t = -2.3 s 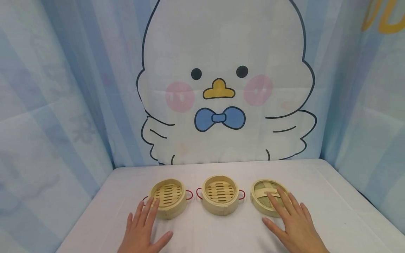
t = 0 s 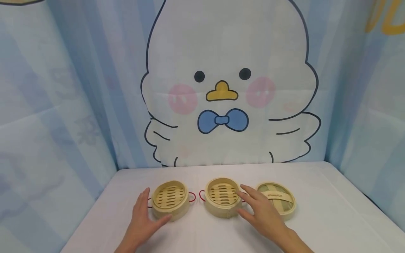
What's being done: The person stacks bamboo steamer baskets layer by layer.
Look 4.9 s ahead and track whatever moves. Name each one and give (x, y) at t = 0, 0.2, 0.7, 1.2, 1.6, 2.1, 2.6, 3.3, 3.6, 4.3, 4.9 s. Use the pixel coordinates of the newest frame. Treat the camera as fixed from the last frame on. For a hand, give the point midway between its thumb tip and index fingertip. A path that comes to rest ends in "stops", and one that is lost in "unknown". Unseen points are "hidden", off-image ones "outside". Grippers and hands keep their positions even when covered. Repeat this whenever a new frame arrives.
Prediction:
bamboo steamer basket with red handles: (223, 197) (223, 197) (223, 197) (223, 197) (223, 197) (222, 197) (222, 197) (222, 194) (221, 191) (217, 184) (208, 181)
right hand: (236, 200) (233, 200) (228, 201) (228, 204) (228, 205) (228, 205) (229, 207) (229, 203) (228, 200) (223, 193) (214, 190)

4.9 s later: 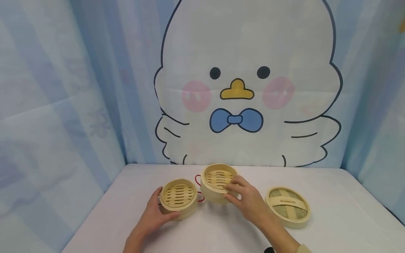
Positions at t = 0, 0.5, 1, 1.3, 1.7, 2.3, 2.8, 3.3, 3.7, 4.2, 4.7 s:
bamboo steamer basket with red handles: (220, 183) (217, 183) (211, 180) (207, 177) (198, 178) (190, 180) (185, 182) (180, 186) stops
right hand: (225, 192) (222, 192) (217, 189) (211, 186) (203, 186) (196, 187) (189, 189) (182, 193) (179, 195) stops

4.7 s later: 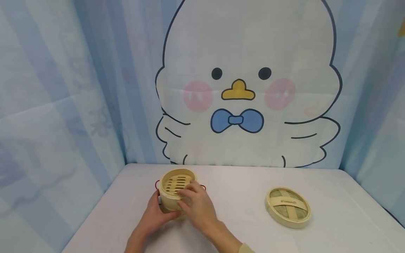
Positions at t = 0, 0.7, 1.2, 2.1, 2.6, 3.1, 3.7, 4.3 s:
left hand: (173, 197) (166, 192) (167, 188) (173, 186) stops
right hand: (179, 196) (196, 186) (226, 181) (277, 183) (287, 195) (290, 200) (288, 200) (286, 199)

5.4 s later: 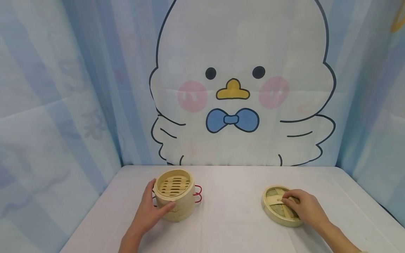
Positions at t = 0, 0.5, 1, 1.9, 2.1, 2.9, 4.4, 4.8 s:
woven bamboo steamer lid: (283, 205) (283, 205) (277, 199) (246, 186) (239, 183) (208, 174) (170, 177) (170, 179)
right hand: (282, 198) (282, 198) (276, 193) (246, 180) (241, 178) (209, 169) (173, 172) (172, 172)

